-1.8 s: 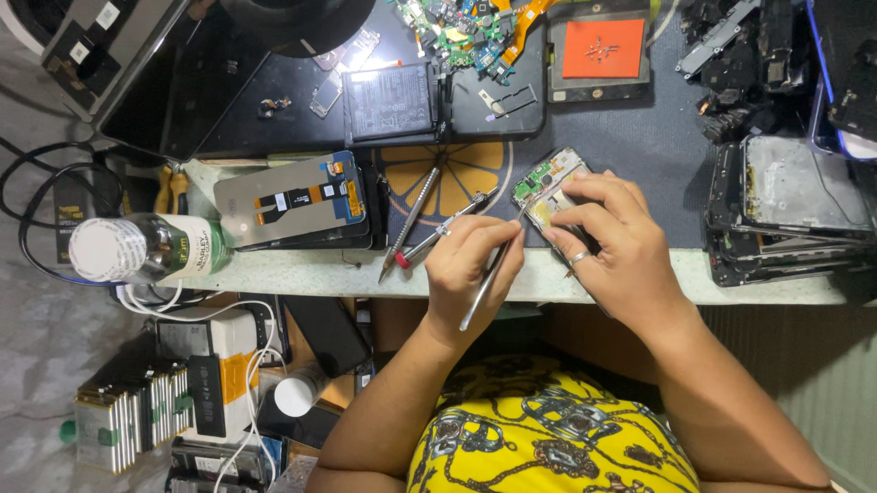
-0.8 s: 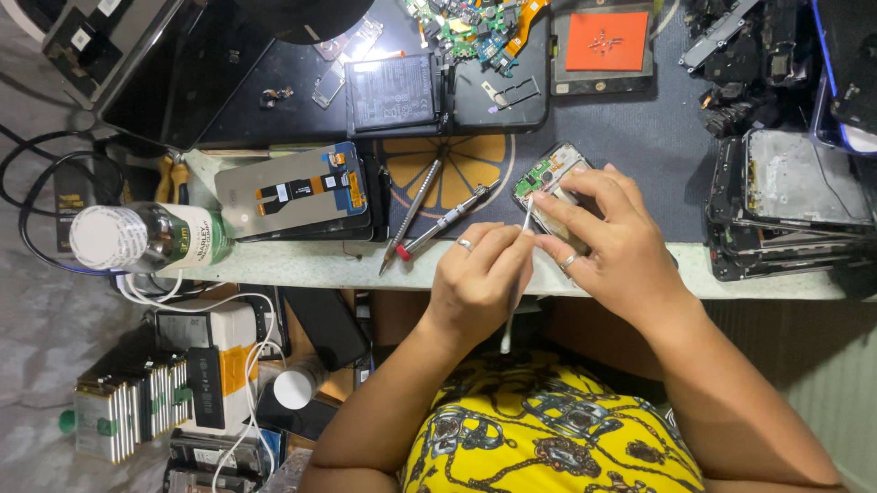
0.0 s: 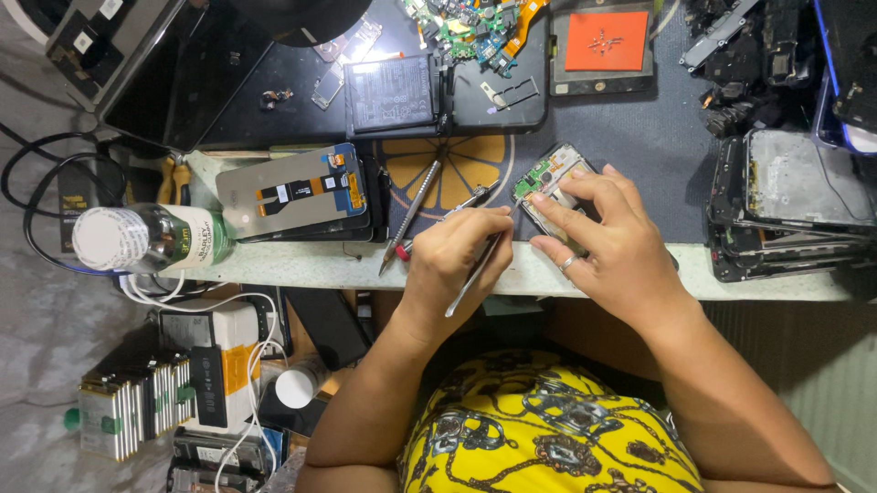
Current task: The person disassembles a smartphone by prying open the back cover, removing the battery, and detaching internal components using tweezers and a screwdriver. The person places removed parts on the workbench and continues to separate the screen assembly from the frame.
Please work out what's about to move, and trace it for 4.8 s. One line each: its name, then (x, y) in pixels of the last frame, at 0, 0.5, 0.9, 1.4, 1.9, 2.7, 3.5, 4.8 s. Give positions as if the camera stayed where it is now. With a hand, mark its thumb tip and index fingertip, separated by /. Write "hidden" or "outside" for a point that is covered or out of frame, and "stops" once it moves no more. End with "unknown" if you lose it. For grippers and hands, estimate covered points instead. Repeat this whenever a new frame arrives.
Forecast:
opened smartphone frame with green circuit board: (585, 216) (585, 217) (587, 217) (597, 226) stops
flat metal pry tool: (478, 266) (490, 273) (497, 275) (478, 270) (477, 263) (490, 234) (482, 238) (482, 238)
precision screwdriver with red cap: (449, 215) (449, 215) (449, 215) (449, 215) (449, 215) (449, 215) (427, 211) (495, 180)
left hand: (507, 234)/(504, 219) (514, 241)/(511, 227) (515, 240)/(512, 226) (502, 237)/(493, 230) (510, 233)/(502, 228) (494, 240)/(505, 211) (428, 237)/(431, 215) (506, 181)/(485, 140)
right hand: (535, 248)/(536, 199) (535, 246)/(536, 200) (536, 247)/(535, 201) (552, 256)/(539, 221) (550, 257)/(537, 222) (569, 267)/(533, 228) (501, 268)/(531, 229) (520, 246)/(530, 228)

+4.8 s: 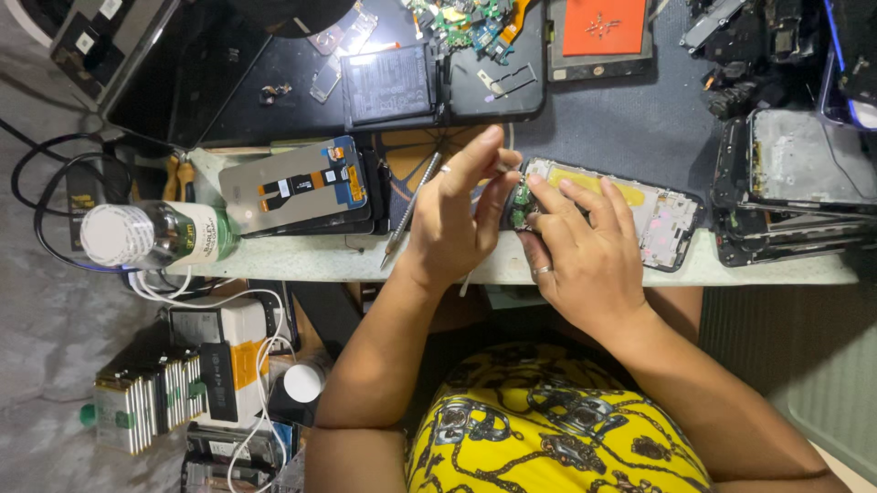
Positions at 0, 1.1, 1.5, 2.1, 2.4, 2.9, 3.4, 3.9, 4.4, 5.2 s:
left hand: (509, 173)/(487, 132) (523, 176)/(519, 138) (518, 178)/(515, 144) (527, 184)/(535, 143) (522, 178)/(527, 141) (513, 175)/(489, 132) (516, 178)/(493, 138) (537, 181)/(544, 149) (544, 172)/(554, 132) (529, 166)/(536, 131)

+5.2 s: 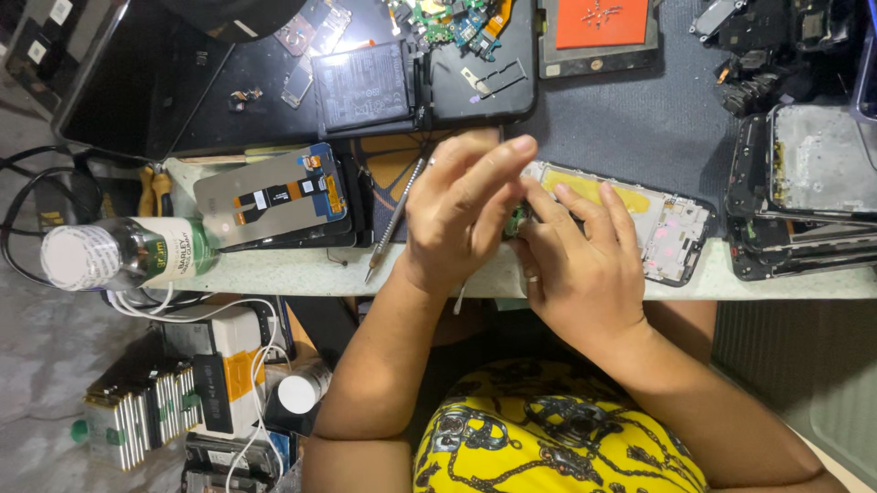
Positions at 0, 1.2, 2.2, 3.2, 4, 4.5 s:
precision screwdriver with red cap: hidden (460, 177) hidden (389, 203) (368, 218) (376, 227)
left hand: (513, 171)/(518, 136) (498, 165)/(458, 118) (528, 192)/(535, 164) (453, 172)/(371, 125) (456, 172)/(386, 132) (462, 179)/(393, 135)

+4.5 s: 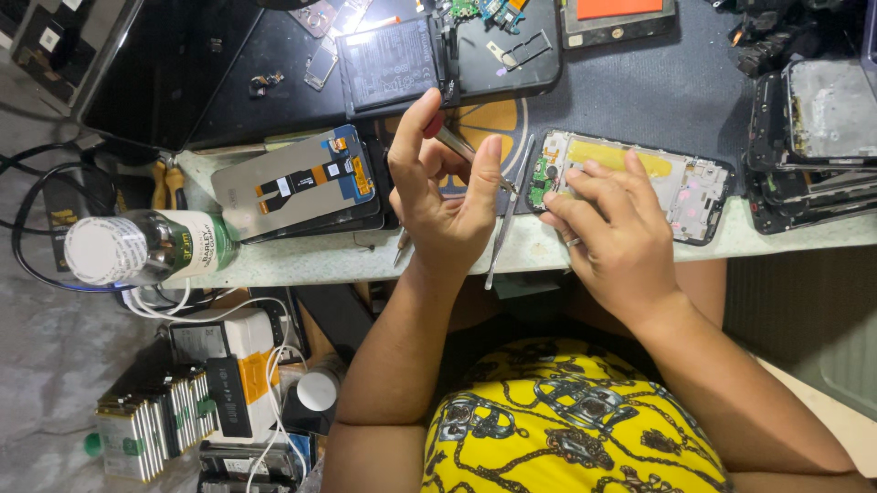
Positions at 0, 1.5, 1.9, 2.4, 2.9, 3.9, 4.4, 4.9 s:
opened smartphone frame with green circuit board: (629, 188) (620, 192) (620, 192) (623, 192) (618, 183) (609, 149) (623, 146) (609, 146)
precision screwdriver with red cap: (467, 152) (504, 205) (512, 193) (515, 204) (515, 204) (477, 195) (468, 188) (468, 187)
left hand: (491, 148)/(425, 103) (495, 229)/(499, 213) (497, 216)/(502, 195) (554, 233)/(566, 206) (555, 206)/(567, 180) (492, 208)/(481, 183) (486, 180)/(475, 163) (480, 181)/(480, 138)
right hand: (547, 222)/(552, 200) (709, 247)/(725, 258) (685, 258)/(706, 247) (675, 251)/(682, 238) (692, 230)/(720, 218) (671, 157)/(692, 152) (688, 154)/(706, 146) (655, 155)/(684, 128)

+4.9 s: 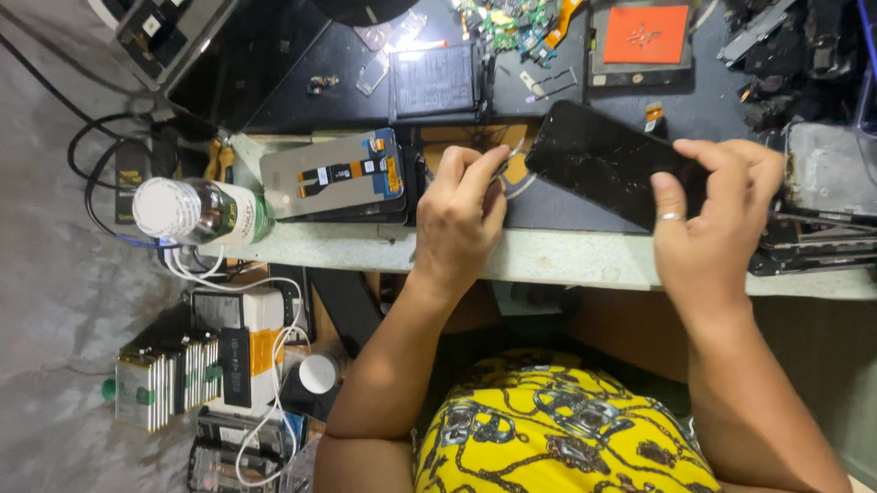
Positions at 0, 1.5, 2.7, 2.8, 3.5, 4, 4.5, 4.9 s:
flat metal pry tool: (507, 164) (488, 202) (456, 187) stops
precision screwdriver with red cap: (497, 171) hidden hidden (513, 210) outside outside outside outside
left hand: (499, 187)/(504, 148) (455, 229)/(448, 216) (519, 217)/(511, 200) (545, 207)/(530, 181) (636, 52)/outside (636, 30)/outside (629, 20)/outside (639, 24)/outside
right hand: (657, 178)/(683, 155) (518, 149)/(515, 143) (517, 215)/(519, 187) (549, 192)/(551, 172) (662, 10)/outside (668, 10)/outside (674, 10)/outside (668, 3)/outside

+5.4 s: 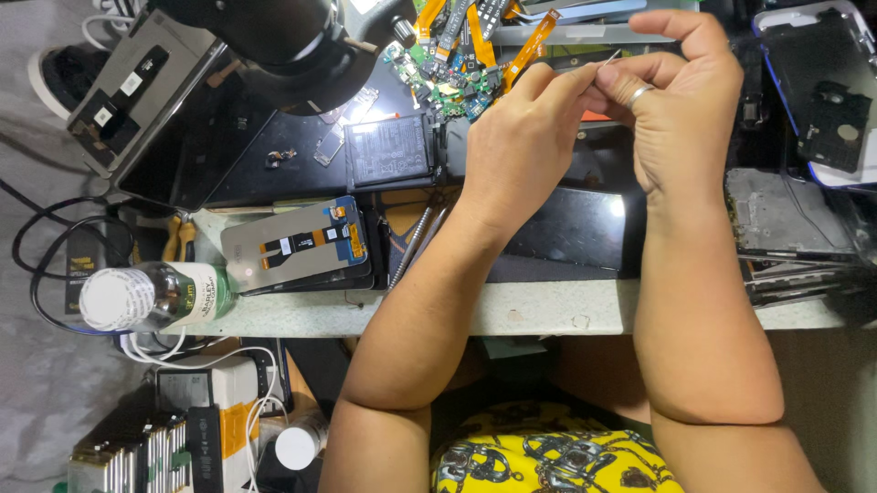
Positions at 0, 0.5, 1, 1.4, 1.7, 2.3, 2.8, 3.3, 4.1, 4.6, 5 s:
precision screwdriver with red cap: (598, 74) (571, 72) (576, 75) (580, 92) (587, 83) (586, 74) (589, 84) (596, 77) (596, 81) (598, 89) (589, 71)
left hand: (582, 98)/(593, 64) (559, 99)/(568, 65) (572, 99)/(574, 65) (579, 103)/(584, 68) (582, 96)/(587, 63) (581, 97)/(582, 64) (587, 102)/(588, 69) (581, 106)/(592, 66) (580, 100)/(586, 69) (588, 100)/(598, 64) (572, 94)/(584, 57)
right hand: (607, 64)/(640, 21) (591, 80)/(635, 32) (597, 71)/(620, 29) (606, 58)/(639, 17) (606, 62)/(651, 15) (630, 76)/(653, 29) (601, 64)/(631, 30) (615, 70)/(643, 37) (612, 72)/(647, 21) (618, 61)/(681, 35) (609, 70)/(667, 30)

